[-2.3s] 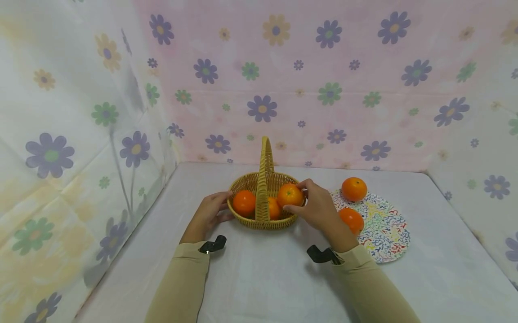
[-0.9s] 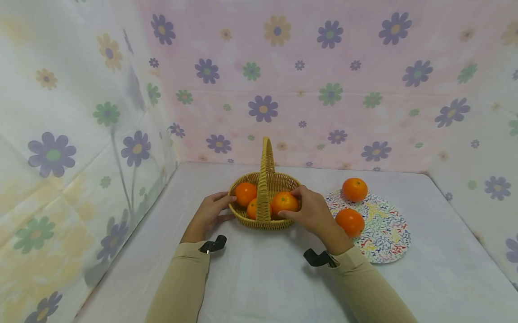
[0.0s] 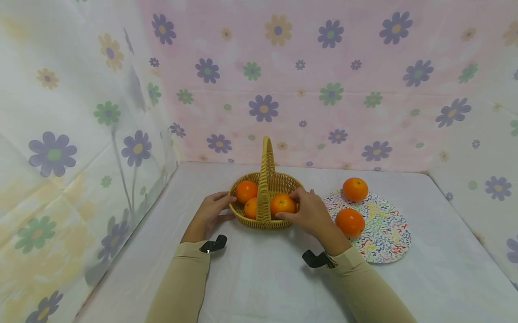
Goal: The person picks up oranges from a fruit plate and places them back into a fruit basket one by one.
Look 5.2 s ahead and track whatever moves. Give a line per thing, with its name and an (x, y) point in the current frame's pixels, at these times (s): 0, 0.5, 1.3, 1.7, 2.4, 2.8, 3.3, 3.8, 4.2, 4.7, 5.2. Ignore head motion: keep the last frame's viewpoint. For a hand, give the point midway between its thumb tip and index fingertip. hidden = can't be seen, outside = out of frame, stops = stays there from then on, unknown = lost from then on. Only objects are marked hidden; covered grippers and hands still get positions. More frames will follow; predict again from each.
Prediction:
right hand: (278, 207) (277, 207) (277, 208) (277, 208) (287, 209) (304, 210) (323, 213) (338, 218) (340, 223) (343, 221) (344, 216)

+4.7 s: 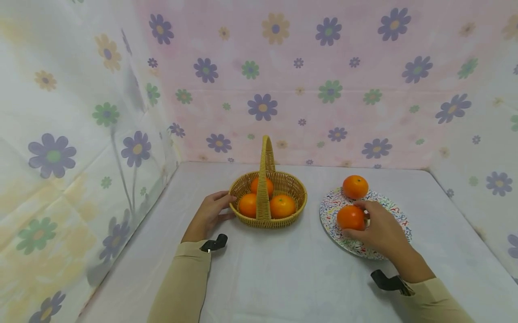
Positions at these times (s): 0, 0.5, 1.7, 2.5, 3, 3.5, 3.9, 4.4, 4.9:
orange: (351, 219) (352, 215) (345, 201) (327, 192) (316, 188) (309, 186) (301, 188) (293, 191) (293, 192)
right hand: (343, 219) (344, 214) (336, 198) (318, 190) (308, 185) (302, 182) (294, 186) (287, 190) (287, 191)

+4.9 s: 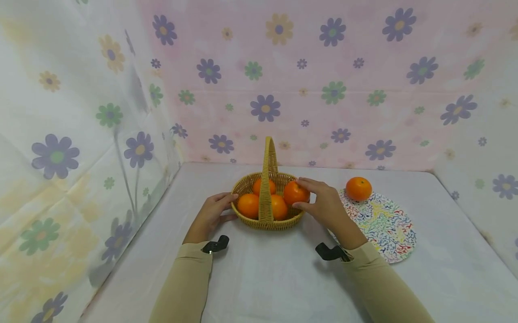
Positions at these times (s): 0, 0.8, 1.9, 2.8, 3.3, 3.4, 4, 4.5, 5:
right hand: (290, 192) (287, 195) (285, 197) (284, 198) (283, 199) (283, 199) (284, 198) (287, 196) (305, 185)

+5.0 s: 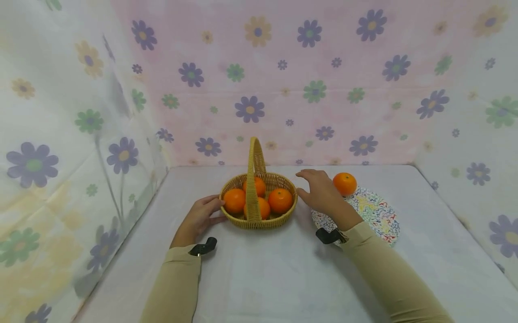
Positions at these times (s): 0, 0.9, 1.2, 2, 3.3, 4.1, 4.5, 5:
orange: (344, 185) (344, 185) (344, 185) (343, 183) (318, 174) (294, 171) (277, 174) (267, 181)
right hand: (291, 183) (322, 172) (332, 174) (338, 181) (314, 171) (289, 168) (273, 171) (262, 177)

